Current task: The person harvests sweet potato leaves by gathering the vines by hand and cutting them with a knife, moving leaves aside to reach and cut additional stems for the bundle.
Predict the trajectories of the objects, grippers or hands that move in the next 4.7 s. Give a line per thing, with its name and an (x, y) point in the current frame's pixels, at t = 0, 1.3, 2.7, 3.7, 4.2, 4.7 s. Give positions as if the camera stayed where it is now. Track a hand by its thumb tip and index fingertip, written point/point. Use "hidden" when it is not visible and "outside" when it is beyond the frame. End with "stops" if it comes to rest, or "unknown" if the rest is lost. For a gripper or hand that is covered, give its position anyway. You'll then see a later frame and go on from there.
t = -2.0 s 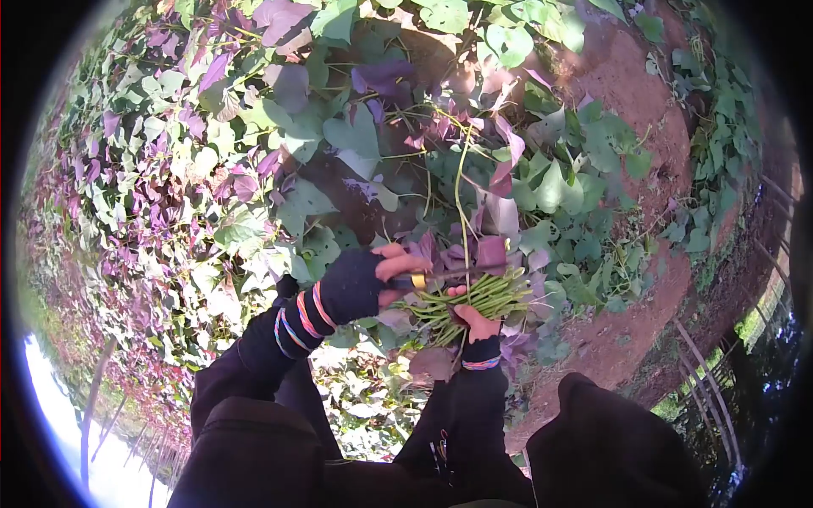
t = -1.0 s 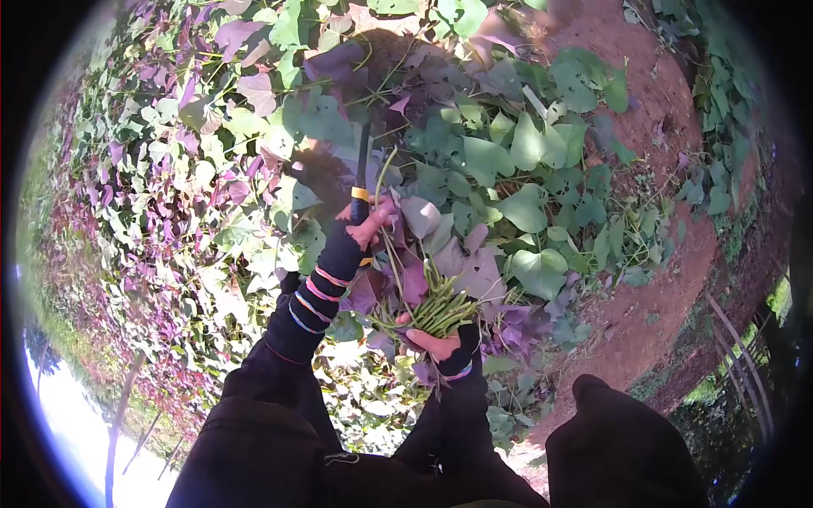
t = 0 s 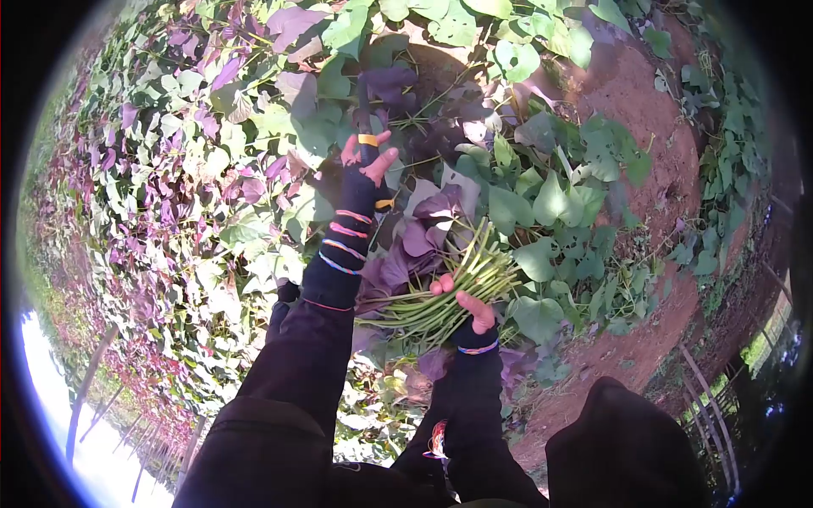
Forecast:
knife with black and yellow handle: (367, 131) (369, 24) (278, 246) (320, 142) (295, 29) (282, 38)
bundle of sweet potato stems and leaves: (442, 290) (479, 173) (286, 262) (356, 175) (379, 117) (383, 161)
left hand: (394, 151)/(387, 138) (362, 40)/(369, 24) (253, 269)/(249, 247) (293, 162)/(299, 117) (287, 48)/(282, 30) (285, 51)/(278, 44)
right hand: (464, 295)/(459, 277) (452, 185)/(454, 171) (282, 289)/(282, 241) (388, 117)/(359, 128) (376, 111)/(368, 100) (404, 169)/(381, 146)

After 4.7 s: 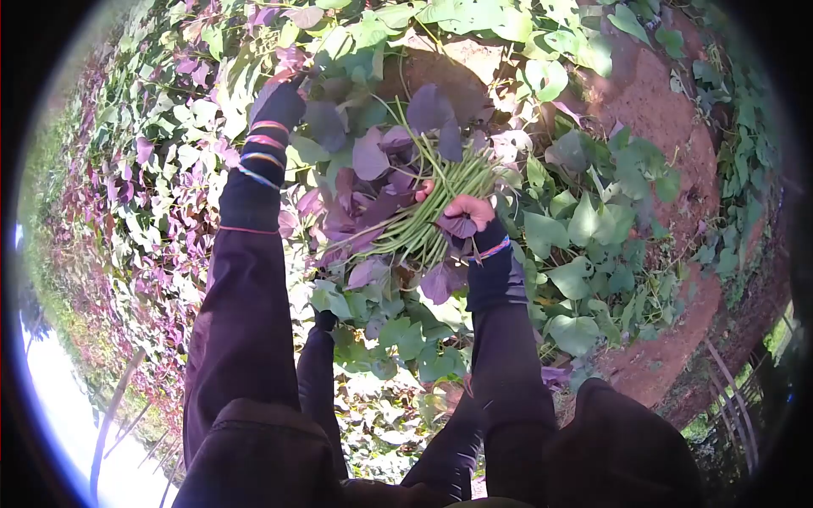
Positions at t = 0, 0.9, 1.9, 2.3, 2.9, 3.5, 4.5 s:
knife with black and yellow handle: (305, 70) (343, 242) (341, 205) (257, 270) (262, 301) (251, 337) (486, 392)
bundle of sweet potato stems and leaves: (429, 203) (442, 303) (452, 334) (401, 305) (361, 332) (406, 372) (472, 399)
left hand: (310, 85)/(302, 77) (344, 261)/(334, 248) (331, 212)/(329, 206) (289, 294)/(287, 292) (264, 320)/(264, 308) (261, 345)/(257, 342) (456, 391)/(461, 380)
right hand: (451, 210)/(426, 186) (441, 317)/(435, 294) (453, 335)/(459, 326) (388, 303)/(391, 306) (346, 356)/(348, 346) (403, 398)/(406, 383) (487, 412)/(463, 366)

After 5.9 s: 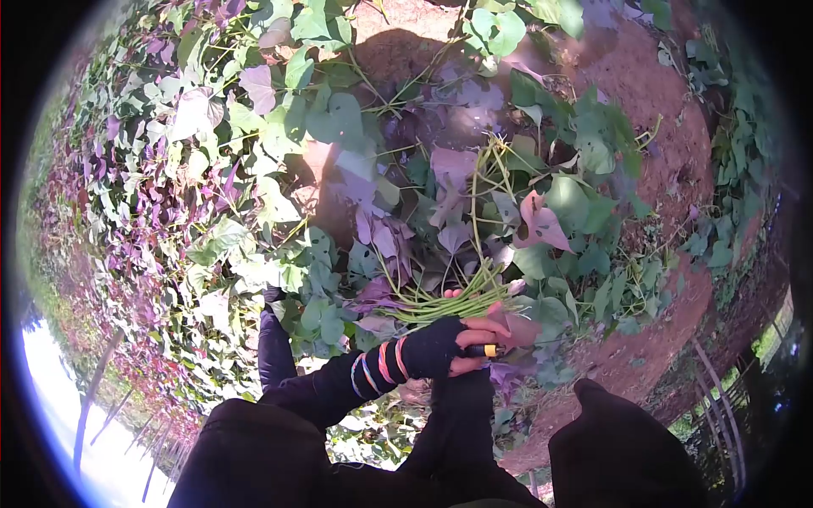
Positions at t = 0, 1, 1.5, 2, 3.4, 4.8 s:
knife with black and yellow handle: (495, 349) (365, 164) (191, 198) (237, 178) (321, 182) (395, 233)
bundle of sweet potato stems and leaves: (447, 295) (466, 309) (453, 302) (456, 305) (431, 296) (440, 317)
left hand: (480, 356)/(505, 341) (361, 186)/(361, 177) (193, 220)/(183, 204) (229, 203)/(226, 203) (331, 203)/(329, 190) (399, 260)/(406, 237)
right hand: (465, 306)/(466, 295) (479, 303)/(476, 298) (469, 299)/(469, 293) (468, 303)/(470, 296) (431, 299)/(441, 288) (451, 307)/(444, 305)

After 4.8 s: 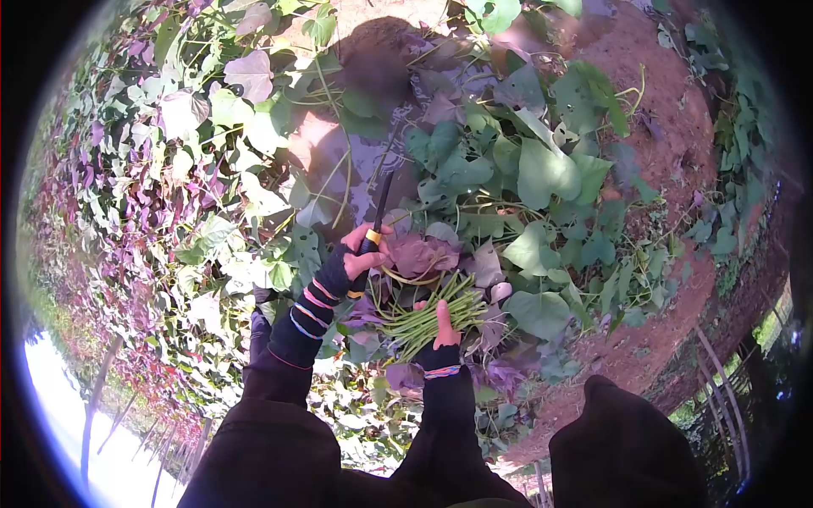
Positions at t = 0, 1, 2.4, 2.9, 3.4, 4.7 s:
knife with black and yellow handle: (376, 226) (411, 287) (295, 164) (417, 286) (433, 69) (342, 185)
bundle of sweet potato stems and leaves: (429, 315) (424, 324) (432, 311) (412, 316) (449, 295) (435, 294)
left hand: (381, 255)/(388, 230) (408, 312)/(419, 290) (313, 177)/(308, 160) (406, 298)/(404, 289) (430, 84)/(425, 68) (339, 194)/(338, 179)
right hand: (441, 305)/(434, 302) (401, 330)/(419, 298) (434, 309)/(436, 295) (437, 329)/(419, 294) (461, 302)/(459, 286) (446, 295)/(447, 285)

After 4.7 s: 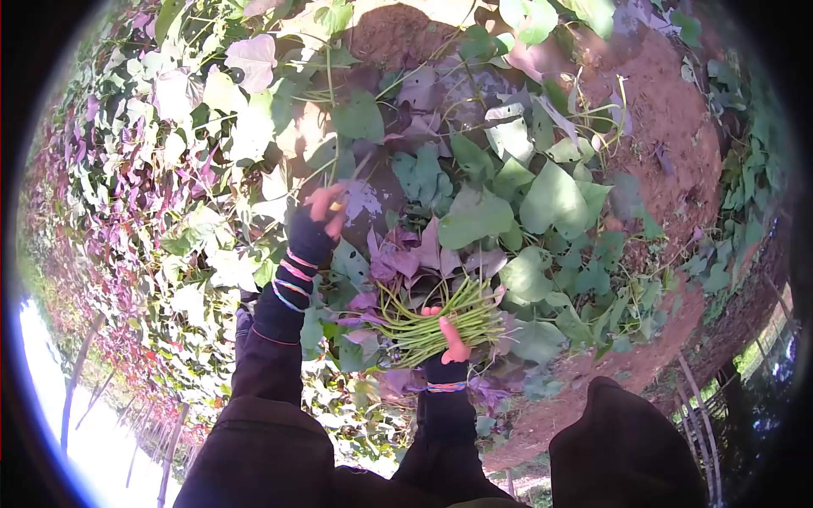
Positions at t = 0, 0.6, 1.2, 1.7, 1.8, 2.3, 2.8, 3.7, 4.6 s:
knife with black and yellow handle: (343, 193) (364, 158) (377, 300) (267, 313) (227, 307) (169, 355) hidden hidden hidden
bundle of sweet potato stems and leaves: (432, 317) (435, 321) (435, 324) (437, 342) (437, 352) (498, 457) outside outside (588, 452)
left hand: (340, 203)/(339, 187) (355, 171)/(356, 159) (370, 309)/(380, 287) (270, 327)/(267, 306) (232, 326)/(226, 303) (170, 374)/(171, 357) (147, 371)/(145, 353) (82, 361)/(80, 330) (188, 451)/(185, 439)
right hand: (443, 320)/(445, 309) (445, 324)/(450, 311) (441, 323)/(443, 312) (444, 345)/(442, 333) (445, 357)/(443, 344) (534, 470)/(530, 451) outside outside (586, 448)/(596, 443)

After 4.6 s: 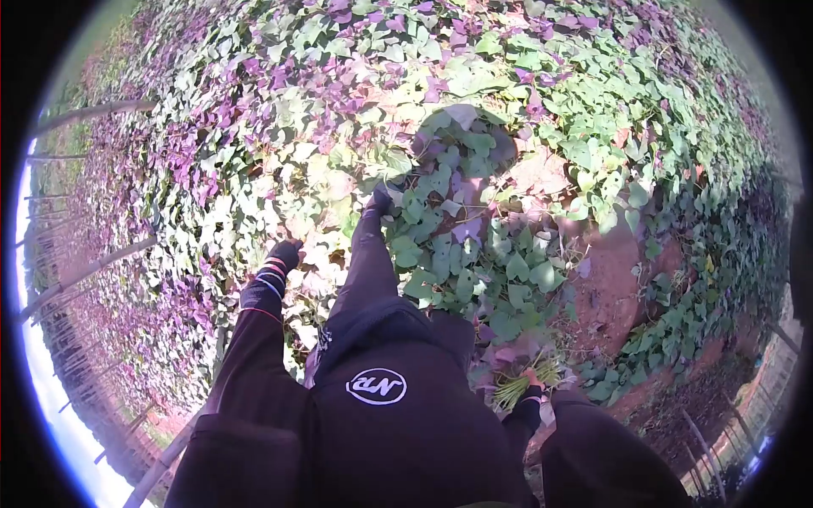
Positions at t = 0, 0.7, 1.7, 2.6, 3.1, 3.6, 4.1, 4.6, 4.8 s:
knife with black and yellow handle: hidden (272, 217) hidden (205, 134) (262, 72) (238, 83) (231, 81) (240, 81) (244, 81)
bundle of sweet potato stems and leaves: (527, 375) (495, 231) (355, 108) (282, 102) (268, 128) (262, 107) (263, 104) (268, 110) (264, 101)
left hand: (304, 256)/(300, 248) (272, 216)/(271, 213) (218, 228)/(219, 227) (203, 138)/(205, 133) (259, 79)/(261, 72) (239, 86)/(244, 81) (230, 85)/(233, 81) (232, 88)/(232, 87) (225, 95)/(226, 95)
right hand: (529, 368)/(531, 373) (491, 226)/(498, 235) (348, 106)/(359, 113) (276, 94)/(291, 104) (270, 121)/(276, 131) (260, 101)/(262, 107) (249, 110)/(253, 114) (254, 117)/(259, 123) (251, 110)/(256, 116)

